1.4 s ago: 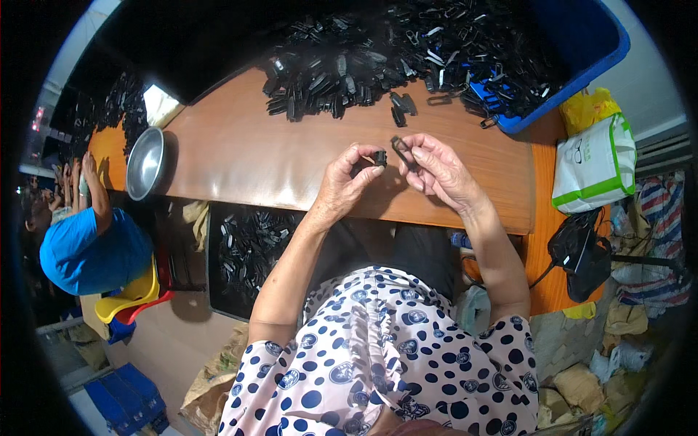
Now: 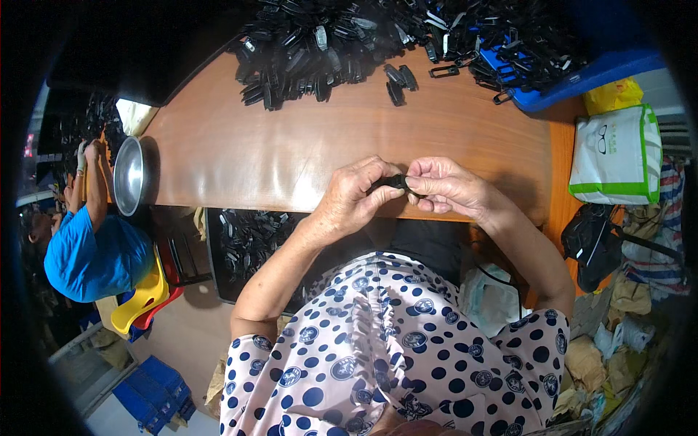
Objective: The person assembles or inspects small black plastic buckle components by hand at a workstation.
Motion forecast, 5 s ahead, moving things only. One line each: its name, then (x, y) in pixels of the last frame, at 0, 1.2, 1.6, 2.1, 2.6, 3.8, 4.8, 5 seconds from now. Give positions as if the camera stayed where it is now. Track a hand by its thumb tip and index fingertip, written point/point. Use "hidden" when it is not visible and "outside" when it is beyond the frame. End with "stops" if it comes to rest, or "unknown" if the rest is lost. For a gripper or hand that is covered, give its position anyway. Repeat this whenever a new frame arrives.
black plastic buckle body: (396, 94) (406, 101) (403, 133) (402, 170) (408, 191) hidden hidden hidden
black plastic buckle frame: (444, 72) (445, 75) (422, 146) (421, 193) (424, 206) hidden hidden hidden
black plastic buckle body: (394, 75) (394, 75) (394, 75) (394, 75) (394, 75) (394, 75) (378, 114) (360, 143)
black plastic buckle frame: hidden hidden hidden hidden hidden hidden (420, 121) (387, 143)
left hand: (398, 191)/(396, 177) (400, 111)/(395, 96) (401, 139)/(401, 121) (401, 179)/(402, 154) (402, 194)/(405, 181) (257, 250)/(252, 239) (387, 122)/(384, 104) (363, 157)/(361, 133)
right hand: (409, 180)/(411, 186) (444, 83)/(438, 76) (426, 137)/(416, 128) (429, 173)/(420, 161) (427, 187)/(425, 177) (334, 231)/(330, 202) (424, 121)/(424, 111) (394, 142)/(390, 130)

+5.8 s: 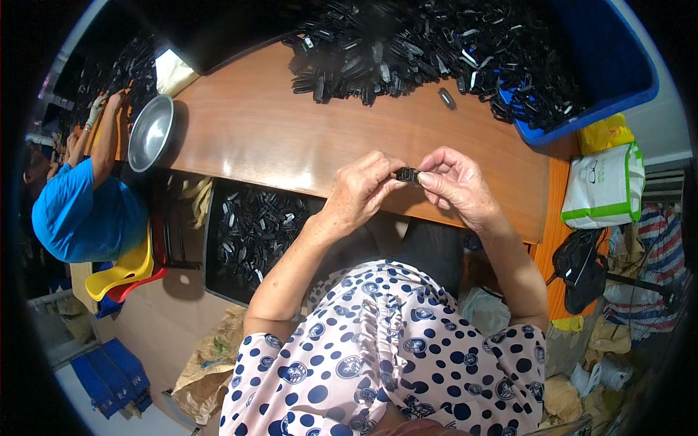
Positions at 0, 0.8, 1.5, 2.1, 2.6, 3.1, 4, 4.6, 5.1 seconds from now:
black plastic buckle body: (404, 174) (418, 176) (453, 155) hidden hidden hidden hidden hidden hidden
black plastic buckle frame: (417, 177) (427, 179) (449, 174) hidden hidden hidden hidden hidden hidden
left hand: (398, 181)/(400, 165) (409, 185)/(414, 172) (446, 162)/(449, 155) (462, 123)/(458, 111) (452, 82)/(446, 70) (434, 96)/(429, 86) (432, 121)/(438, 111) (423, 144)/(430, 135) (438, 147)/(432, 132)
right hand: (425, 174)/(423, 169) (435, 177)/(435, 175) (458, 163)/(431, 165) (451, 32)/(461, 9) (435, 19)/(441, 5) (446, 54)/(454, 43) (479, 113)/(478, 105) (463, 144)/(465, 130) (477, 135)/(478, 133)

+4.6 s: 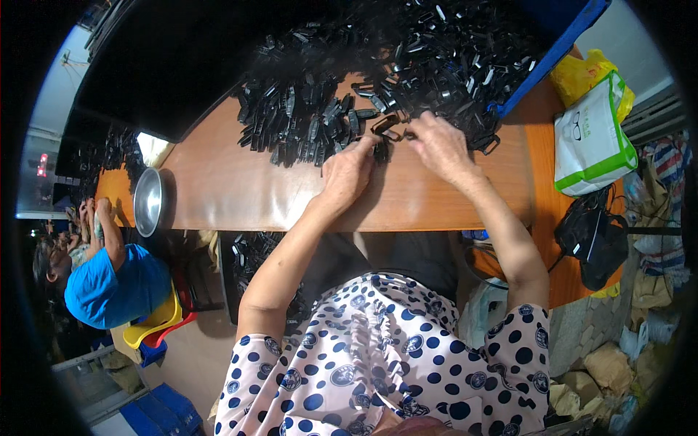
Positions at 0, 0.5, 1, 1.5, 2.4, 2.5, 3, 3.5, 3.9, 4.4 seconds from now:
black plastic buckle body: hidden (386, 143) (373, 145) (355, 176) (319, 274) (323, 283) (281, 294) (262, 254) hidden hidden
black plastic buckle frame: (410, 134) (416, 138) (412, 146) (368, 183) (333, 269) (340, 279) (289, 301) hidden hidden hidden
left hand: (370, 156)/(374, 145) (390, 153)/(379, 140) (371, 136)/(365, 139) (360, 186)/(360, 175) (321, 280)/(314, 269) (325, 289)/(320, 279) (285, 297)/(290, 289) (266, 263)/(257, 252) (326, 184)/(318, 181) (336, 194)/(333, 181)
right hand: (416, 141)/(414, 127) (420, 129)/(424, 126) (416, 147)/(413, 146) (371, 183)/(370, 178) (329, 267)/(336, 260) (334, 276)/(343, 275) (283, 297)/(282, 307) (351, 220)/(354, 198) (397, 162)/(408, 149) (388, 166)/(387, 149)

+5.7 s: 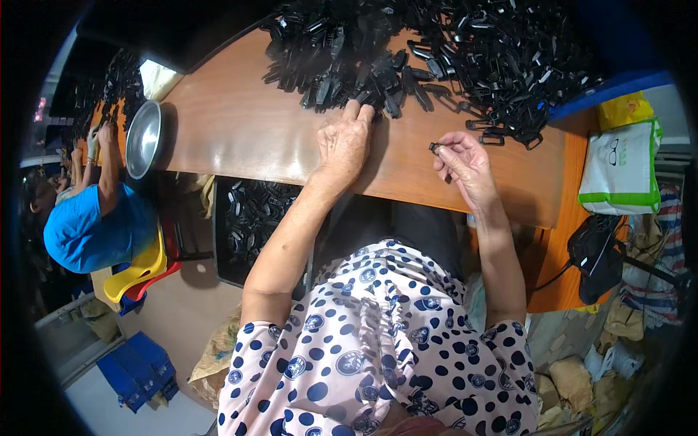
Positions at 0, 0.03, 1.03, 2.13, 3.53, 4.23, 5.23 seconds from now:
black plastic buckle frame: (437, 150) (436, 149) (417, 184) (542, 170) hidden hidden hidden
black plastic buckle body: (369, 107) (369, 108) (404, 180) (545, 150) hidden hidden hidden
left hand: (369, 124)/(365, 118) (367, 124)/(365, 119) (396, 192)/(390, 186) (539, 147)/(543, 141) (456, 166)/(451, 165) (423, 164)/(425, 155) (394, 113)/(401, 99)
right hand: (444, 149)/(444, 142) (442, 148)/(442, 142) (428, 181)/(423, 176) (559, 163)/(527, 174) (431, 287)/(432, 283) (440, 261)/(437, 257) (492, 139)/(499, 123)

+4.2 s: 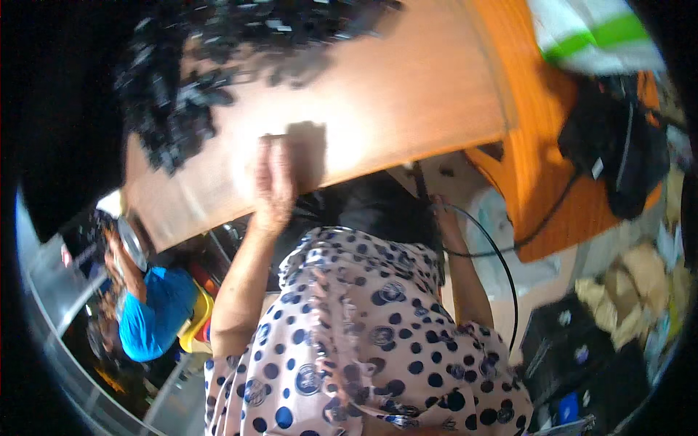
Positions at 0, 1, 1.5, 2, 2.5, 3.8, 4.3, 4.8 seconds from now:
black plastic buckle body: hidden hidden (224, 132) (232, 165) (249, 183) (248, 232) (214, 256) hidden
black plastic buckle frame: hidden (335, 66) (339, 64) (323, 95) (268, 156) (262, 226) (220, 258) hidden
black plastic buckle frame: hidden hidden hidden (254, 103) (254, 103) (254, 103) (254, 103) (244, 91)
left hand: (279, 157)/(280, 144) (219, 138)/(212, 125) (232, 142)/(217, 126) (235, 171)/(230, 155) (252, 193)/(247, 174) (255, 242)/(247, 229) (205, 264)/(220, 239) (221, 189)/(211, 177)
right hand: (427, 202)/(426, 197) (328, 73)/(315, 51) (333, 67)/(328, 49) (336, 104)/(329, 90) (277, 161)/(271, 149) (257, 230)/(264, 220) (215, 260)/(227, 265) (271, 116)/(269, 94)

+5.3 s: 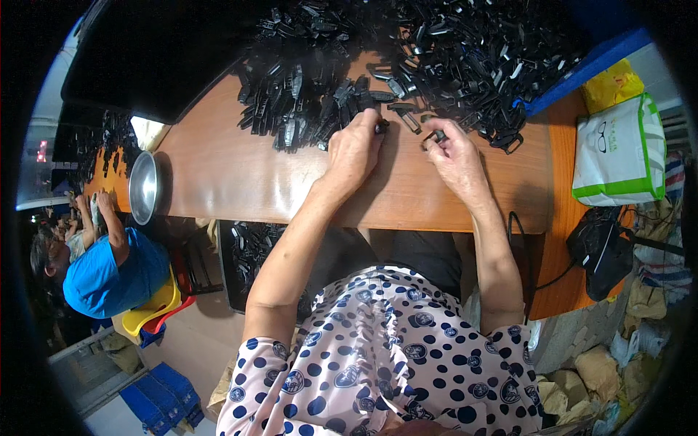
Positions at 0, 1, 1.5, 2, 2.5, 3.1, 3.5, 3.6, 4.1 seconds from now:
black plastic buckle frame: (433, 138) (364, 204) (373, 223) (363, 186) hidden hidden hidden hidden hidden
black plastic buckle body: (381, 126) (357, 201) (368, 214) (359, 178) hidden hidden hidden hidden hidden
black plastic buckle body: hidden hidden hidden hidden (329, 107) (348, 178) (346, 204) (344, 209) (357, 192)
black plastic buckle frame: hidden (407, 124) (407, 124) (407, 124) (403, 107) (350, 184) (347, 213) (349, 214) (360, 208)
left hand: (380, 133)/(378, 117) (357, 209)/(354, 193) (372, 229)/(371, 211) (365, 175)/(373, 171) (328, 132)/(330, 123) (350, 190)/(345, 169) (342, 213)/(340, 197) (342, 217)/(338, 203) (361, 208)/(357, 193)
right hand: (428, 143)/(430, 121) (372, 196)/(382, 187) (379, 212)/(371, 212) (372, 186)/(364, 198) (413, 120)/(409, 104) (367, 178)/(370, 162) (360, 205)/(367, 193) (360, 208)/(370, 198) (366, 193)/(356, 198)

